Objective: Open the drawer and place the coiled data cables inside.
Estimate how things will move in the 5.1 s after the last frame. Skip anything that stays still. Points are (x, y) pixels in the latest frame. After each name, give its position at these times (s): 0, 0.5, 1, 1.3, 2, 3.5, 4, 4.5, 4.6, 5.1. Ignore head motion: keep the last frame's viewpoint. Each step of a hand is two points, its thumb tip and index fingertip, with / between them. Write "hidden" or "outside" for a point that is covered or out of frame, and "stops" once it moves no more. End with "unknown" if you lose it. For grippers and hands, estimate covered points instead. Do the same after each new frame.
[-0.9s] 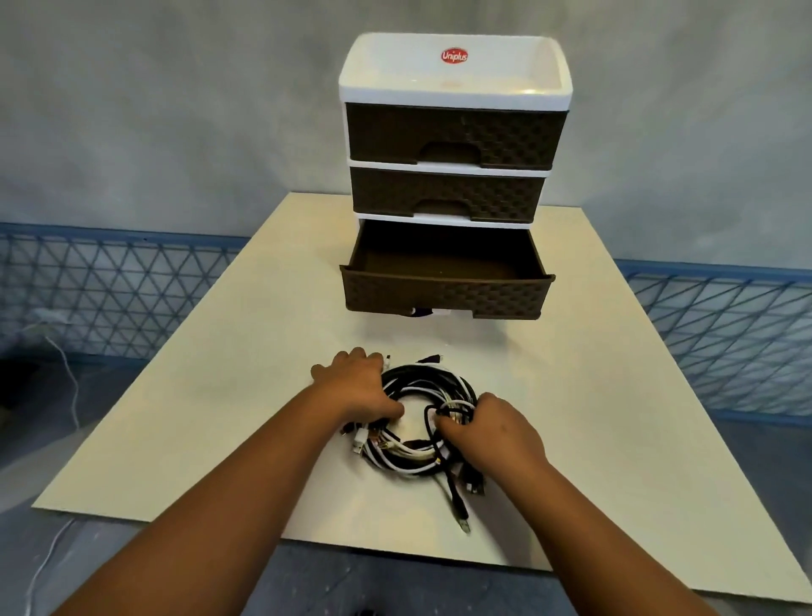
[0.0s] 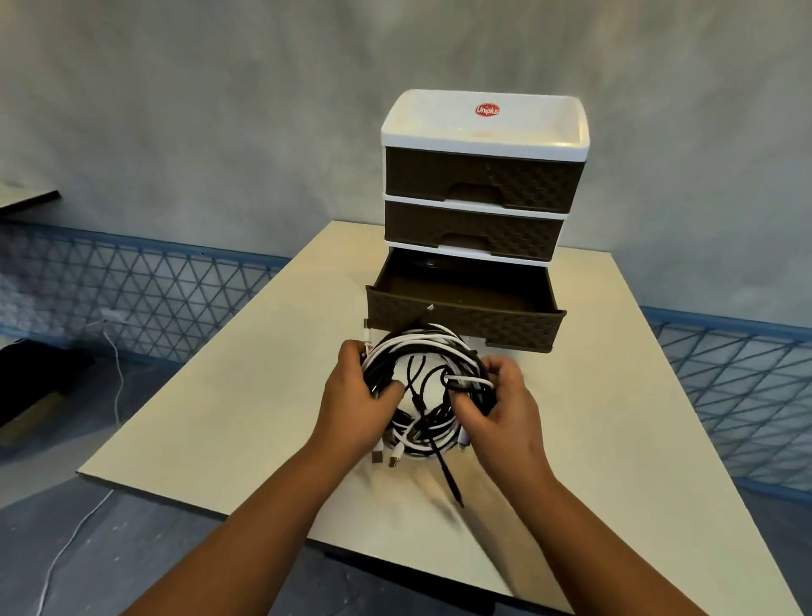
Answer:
coiled black and white data cables: (425, 387) (447, 232) (453, 278) (458, 279) (460, 284) (438, 285) (458, 283) (457, 278) (456, 269) (456, 269)
left hand: (395, 380)/(376, 356) (422, 219)/(398, 197) (437, 273)/(432, 277) (443, 282)/(437, 289) (449, 258)/(427, 266) (436, 300)/(432, 277) (439, 300)/(436, 265) (436, 282)/(433, 252) (425, 263)/(421, 240) (393, 293)/(379, 270)
right hand: (454, 393)/(467, 369) (475, 229)/(496, 209) (472, 276)/(480, 283) (478, 283)/(483, 288) (483, 282)/(496, 280) (445, 277)/(446, 261) (482, 305)/(490, 279) (487, 284)/(495, 264) (504, 267)/(512, 253) (530, 316)/(539, 300)

